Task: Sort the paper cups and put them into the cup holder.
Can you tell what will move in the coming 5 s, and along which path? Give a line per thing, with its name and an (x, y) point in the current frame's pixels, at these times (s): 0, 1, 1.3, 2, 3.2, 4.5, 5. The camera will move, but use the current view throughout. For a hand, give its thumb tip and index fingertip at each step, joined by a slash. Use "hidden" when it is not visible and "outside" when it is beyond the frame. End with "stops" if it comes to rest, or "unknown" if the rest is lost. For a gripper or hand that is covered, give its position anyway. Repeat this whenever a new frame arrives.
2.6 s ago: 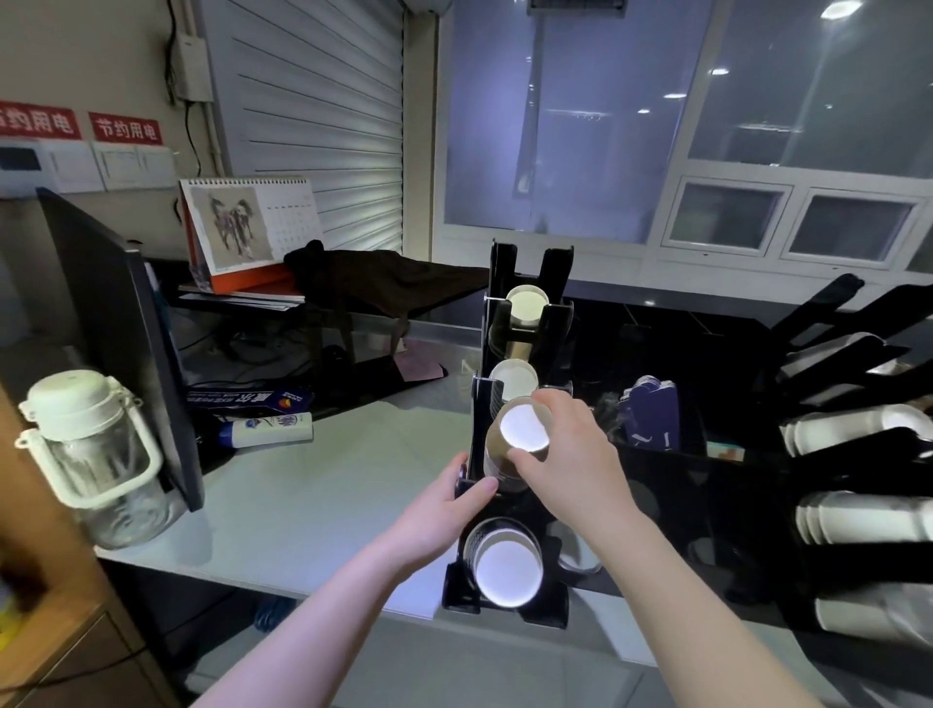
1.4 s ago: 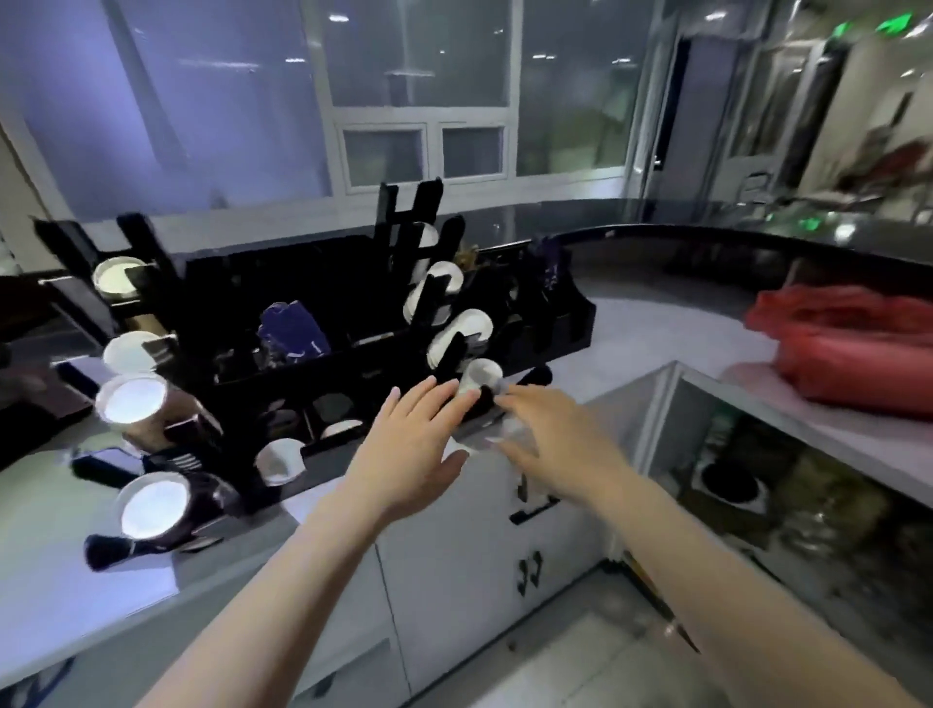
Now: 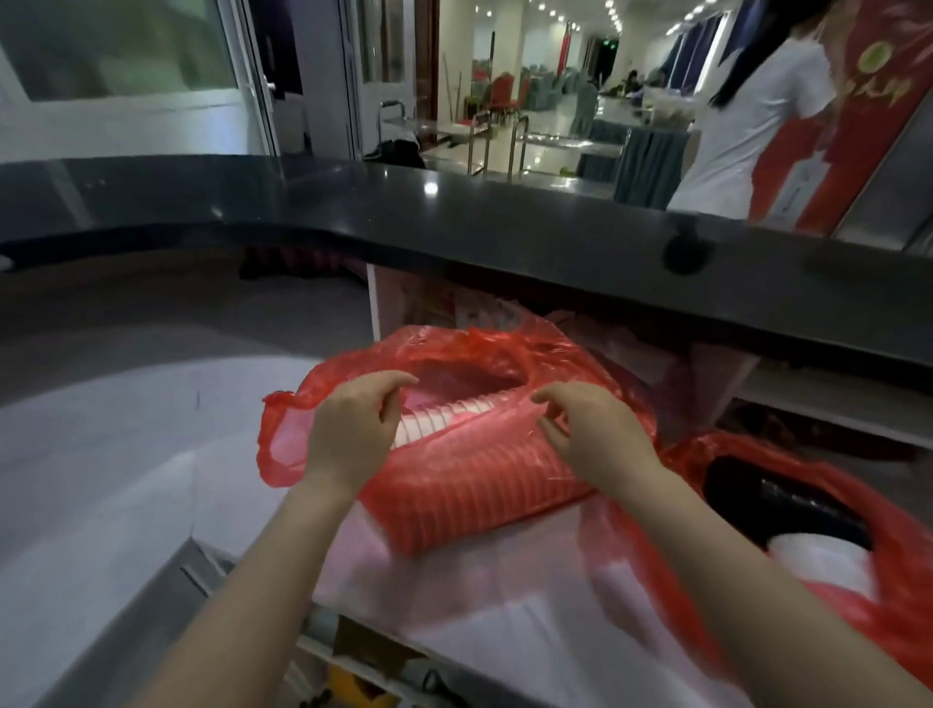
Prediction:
tall stack of white paper cups: (474, 416) (447, 422) (448, 420) (474, 378) (498, 396) (405, 424) outside
long red plastic bag: (466, 431) (497, 445) (495, 450) (490, 433) (526, 446) (565, 455) (565, 455)
left hand: (393, 388)/(413, 379) (392, 474)/(387, 406) (350, 466)/(347, 464) (468, 400)/(449, 391) (424, 409)/(423, 385) (213, 483)/(222, 474) outside
right hand: (540, 419)/(532, 400) (449, 441)/(415, 394) (451, 447)/(438, 397) (484, 418)/(466, 344) (590, 393)/(600, 393) (526, 362)/(519, 332) (233, 404)/(233, 307)

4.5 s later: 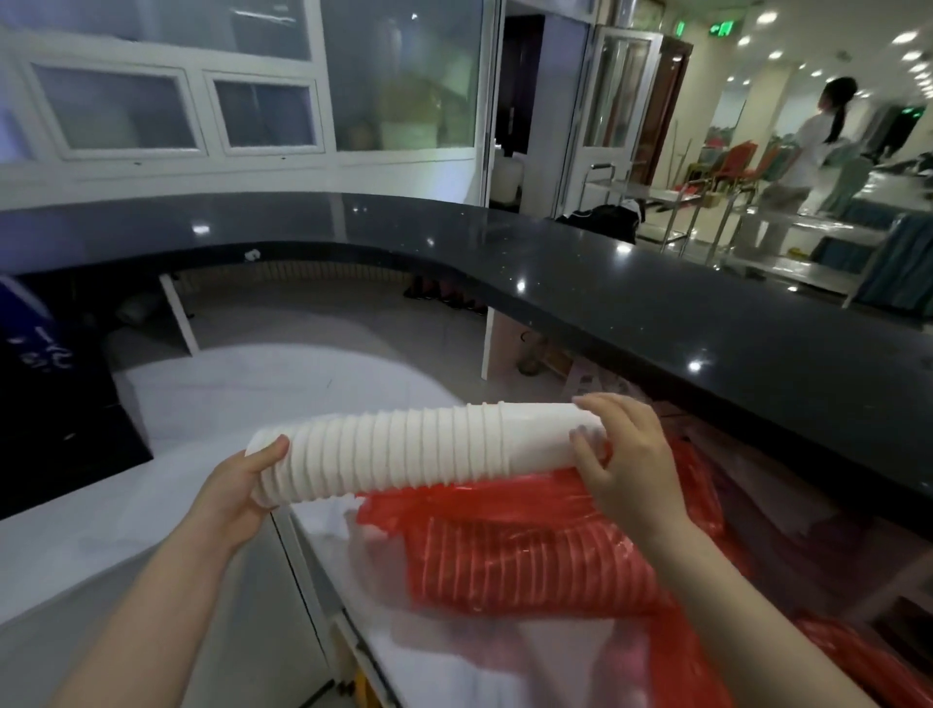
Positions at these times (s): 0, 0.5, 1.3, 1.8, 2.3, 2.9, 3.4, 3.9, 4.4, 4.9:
tall stack of white paper cups: (430, 450) (68, 435) hidden hidden hidden hidden hidden hidden hidden hidden
left hand: (288, 441)/(301, 438) outside unknown
right hand: (577, 435)/(578, 402) (270, 377)/(306, 308) unknown

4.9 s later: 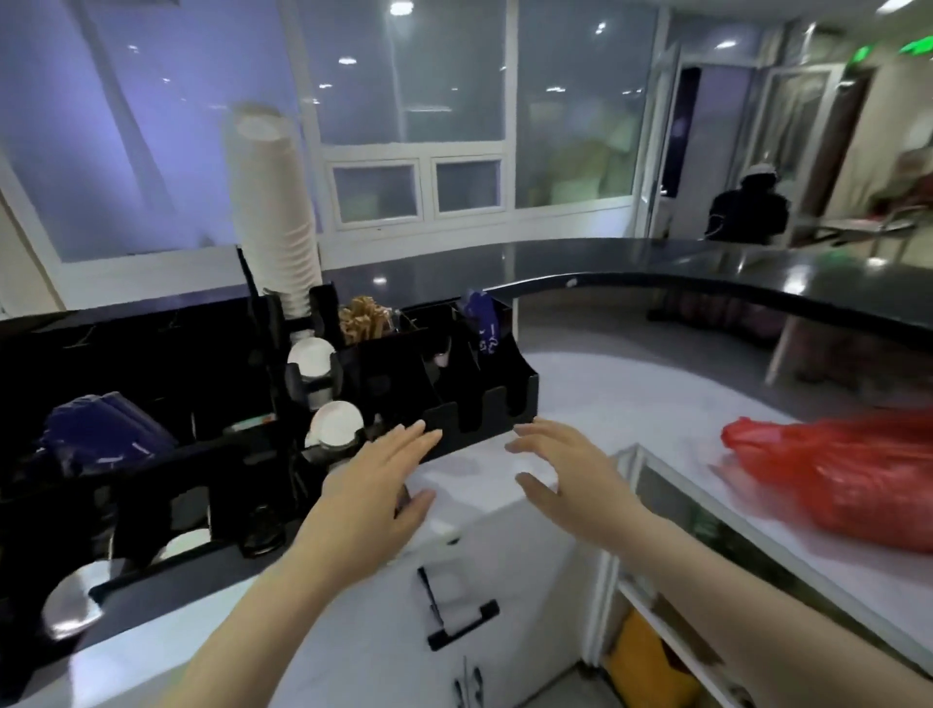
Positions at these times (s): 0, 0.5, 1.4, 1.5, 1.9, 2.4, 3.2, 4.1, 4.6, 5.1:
tall stack of tan paper cups: (867, 504) (867, 504) (924, 533) (915, 524) (924, 532) outside (932, 473) (787, 421) (798, 414) (822, 445)
long red plastic bag: (838, 479) (838, 479) (900, 509) (914, 506) (928, 519) (908, 513) (919, 468) (840, 444) (891, 381) (893, 449)
left hand: (436, 481)/(440, 419) (759, 428)/(767, 389) (844, 494)/(837, 428) (828, 482)/(835, 433) (849, 453)/(819, 428) (848, 459)/(848, 452) (869, 405)/(864, 380) (773, 342)/(767, 337) (796, 340)/(786, 335) (784, 343)/(773, 338)
right hand: (516, 468)/(503, 440) (907, 483)/(890, 457) (902, 503)/(891, 452) outside/(917, 482) outside outside outside outside (919, 394)/(894, 379) outside

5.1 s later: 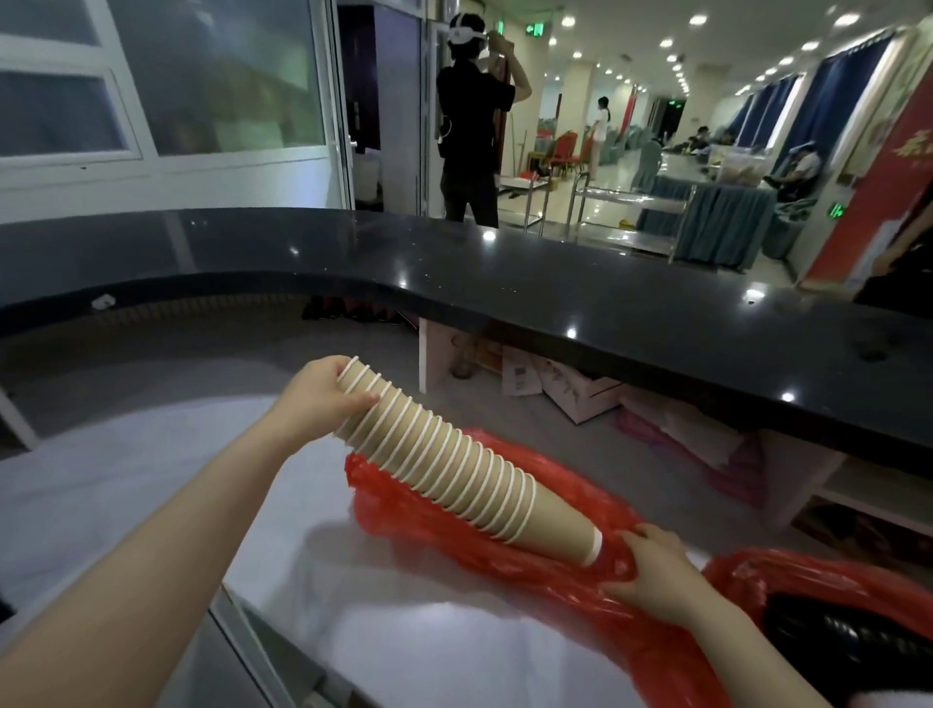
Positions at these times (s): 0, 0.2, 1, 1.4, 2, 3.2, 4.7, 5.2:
tall stack of tan paper cups: (466, 474) (463, 471) (396, 459) (308, 454) hidden hidden hidden hidden
long red plastic bag: (503, 518) (490, 499) stops
left hand: (377, 391)/(366, 383) (376, 390)/(366, 384) (223, 431)/(222, 419) outside/(43, 556) unknown
right hand: (591, 585)/(611, 520) (612, 501)/(624, 482) (568, 491)/(588, 495) (420, 452)/(448, 390) unknown

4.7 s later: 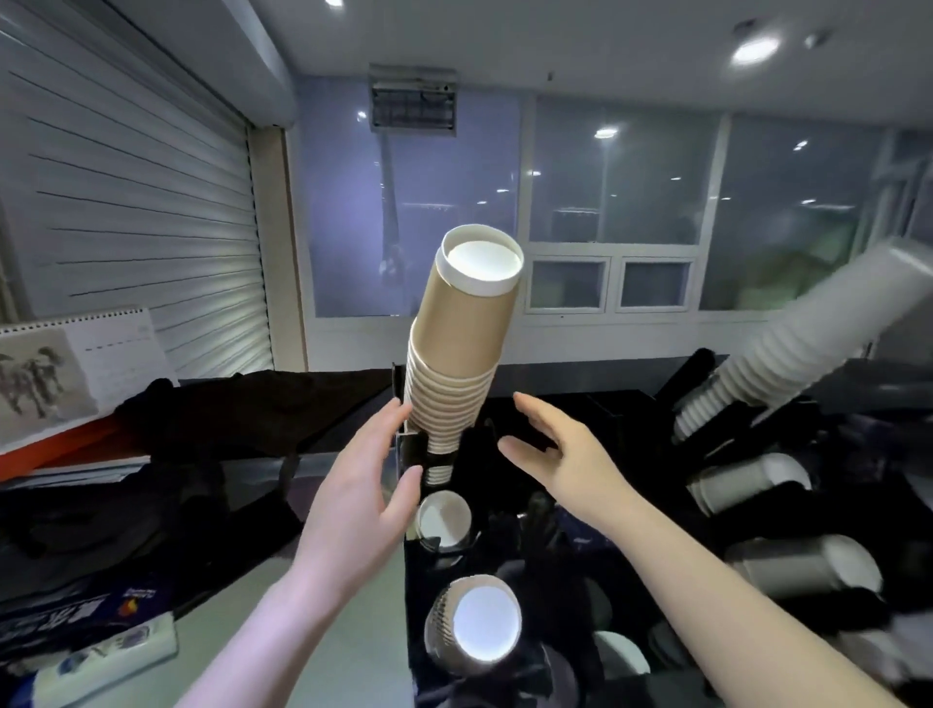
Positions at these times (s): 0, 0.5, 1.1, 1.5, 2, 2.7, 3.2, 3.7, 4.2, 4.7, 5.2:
left hand: (416, 468)/(416, 400) (711, 578)/(731, 487) outside unknown
right hand: (495, 440)/(509, 389) (791, 578)/(774, 485) unknown

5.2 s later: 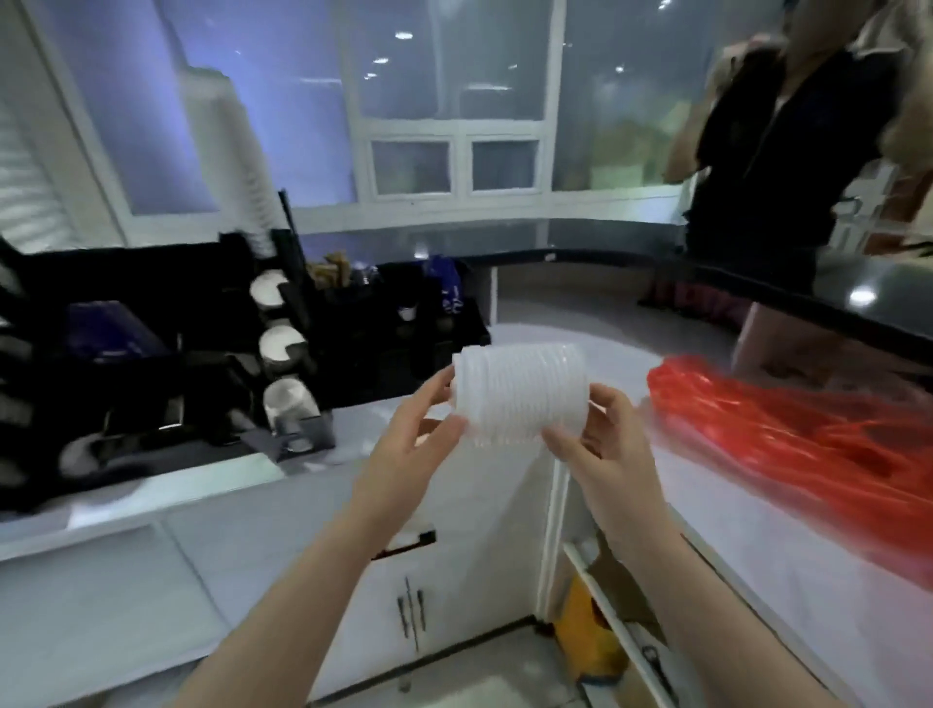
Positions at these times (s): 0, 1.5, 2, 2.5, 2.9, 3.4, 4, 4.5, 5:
stack of white cup lids: (520, 393) (30, 403) (39, 403) (48, 402) (52, 406) (52, 407) (41, 411) (30, 407) outside
left hand: (464, 407)/(458, 360) outside/(22, 385) unknown
right hand: (536, 428)/(565, 390) (67, 453)/(73, 442) unknown

